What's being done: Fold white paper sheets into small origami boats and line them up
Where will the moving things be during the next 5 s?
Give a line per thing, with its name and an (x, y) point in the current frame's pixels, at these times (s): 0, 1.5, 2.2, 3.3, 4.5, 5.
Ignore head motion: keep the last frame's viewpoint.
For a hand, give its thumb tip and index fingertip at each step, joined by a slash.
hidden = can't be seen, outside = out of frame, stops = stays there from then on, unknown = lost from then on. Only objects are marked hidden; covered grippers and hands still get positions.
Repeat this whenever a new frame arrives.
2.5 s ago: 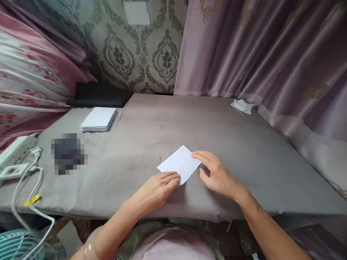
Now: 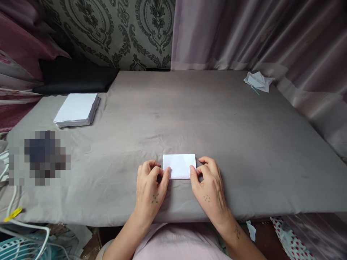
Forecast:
white paper sheet: (179, 166) (179, 167) (179, 167) (178, 175) (176, 168) (175, 168)
left hand: (167, 171)/(163, 180) (166, 171)/(163, 178) (151, 190)/(172, 179) (162, 184)/(172, 180) (168, 171)/(164, 179) (167, 169)/(163, 178)
right hand: (194, 168)/(196, 177) (192, 168)/(196, 176) (174, 196)/(177, 168) (189, 189)/(181, 171) (186, 169)/(187, 175) (186, 168)/(187, 175)

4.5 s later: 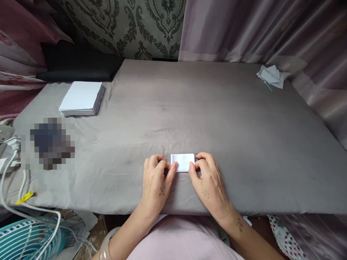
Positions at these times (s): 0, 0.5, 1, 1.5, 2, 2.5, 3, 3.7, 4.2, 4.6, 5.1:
white paper sheet: (183, 162) (182, 162) (181, 162) (182, 164) (183, 159) (177, 158) (176, 157) (175, 153) stops
left hand: (174, 165)/(170, 173) (173, 163)/(169, 172) (174, 182)/(183, 173) (168, 186)/(173, 175) (171, 173)/(178, 173) (175, 174)/(170, 160) (177, 174)/(177, 168) (173, 167)/(174, 167) (174, 165)/(172, 165) stops
right hand: (193, 164)/(193, 170) (193, 163)/(194, 170) (186, 176)/(178, 164) (187, 188)/(189, 168) (191, 164)/(183, 166) (194, 170)/(187, 168) (190, 171)/(183, 165) (187, 159)/(187, 163) stops

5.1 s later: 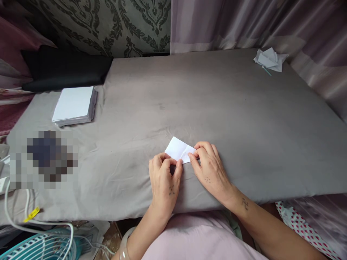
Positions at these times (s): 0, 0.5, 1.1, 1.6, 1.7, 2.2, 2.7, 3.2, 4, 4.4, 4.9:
white paper sheet: (180, 151) (181, 150) (181, 152) (179, 151) (177, 149) (169, 130) (169, 121) (172, 119) (172, 118) stops
left hand: (179, 162)/(177, 165) (180, 166)/(187, 160) (167, 175)/(178, 165) (165, 162)/(173, 157) (165, 163)/(173, 158) (169, 142)/(172, 141) (166, 134)/(174, 133) (172, 135)/(174, 134) (168, 128)/(169, 129) (171, 128)/(171, 130) (172, 122)/(169, 126)
right hand: (191, 155)/(193, 159) (195, 156)/(193, 154) (172, 190)/(178, 161) (181, 176)/(178, 156) (181, 171)/(177, 152) (178, 134)/(170, 125) (181, 128)/(173, 124) (183, 127)/(175, 118) (180, 128)/(177, 127) (180, 128)/(178, 129) (180, 124)/(180, 128)

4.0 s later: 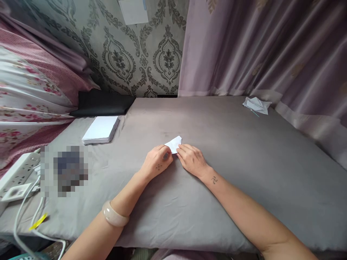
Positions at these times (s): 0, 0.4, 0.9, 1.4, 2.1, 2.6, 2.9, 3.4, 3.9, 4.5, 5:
left hand: (169, 154)/(170, 155) (172, 154)/(172, 156) (173, 149)/(171, 152) (173, 149)/(170, 152) (172, 148)/(170, 152) (172, 149)/(169, 152) (172, 149)/(169, 152) (173, 157)/(177, 158) (168, 153)/(168, 143) (172, 151)/(173, 152) (173, 150)/(170, 144)
right hand: (179, 154)/(177, 154) (180, 155)/(177, 155) (179, 152)/(179, 155) (179, 151)/(181, 155) (180, 151)/(175, 150) (183, 151)/(175, 150) (179, 150)/(175, 150) (180, 155)/(175, 150) (177, 160)/(175, 149) (178, 150)/(177, 149) (178, 152)/(178, 142)

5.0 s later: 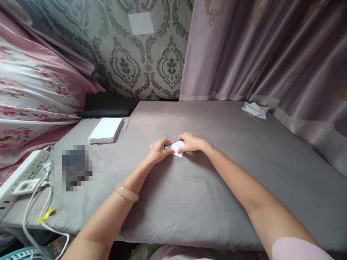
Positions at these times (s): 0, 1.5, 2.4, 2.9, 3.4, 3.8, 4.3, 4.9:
white paper sheet: (177, 148) (179, 149) (178, 150) (179, 149) (179, 150) (180, 139) (178, 146) (177, 145)
left hand: (174, 150)/(171, 145) (173, 148)/(174, 151) (173, 161)/(174, 156) (175, 150)/(171, 146) (173, 151)/(173, 147) (172, 141)/(172, 142) (173, 150)/(172, 153) (170, 147)/(168, 150)
right hand: (179, 153)/(179, 144) (187, 147)/(181, 149) (185, 157)/(181, 147) (184, 149)/(184, 144) (184, 151)/(182, 144) (188, 139)/(184, 141) (185, 150)/(185, 152) (185, 146)/(185, 150)

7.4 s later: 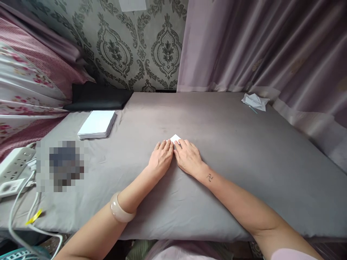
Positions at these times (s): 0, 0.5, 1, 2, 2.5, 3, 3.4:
white paper sheet: (175, 139) (175, 140) (182, 136) (177, 138) stops
left hand: (168, 155)/(173, 144) (169, 148)/(167, 148) (179, 136)/(179, 138) (178, 133)/(180, 133) (177, 132)/(181, 130) stops
right hand: (174, 150)/(174, 143) (184, 146)/(182, 146) (185, 131)/(183, 132) (182, 133)/(182, 130) (181, 131)/(180, 133) (181, 131)/(182, 131) (181, 131)/(179, 131)

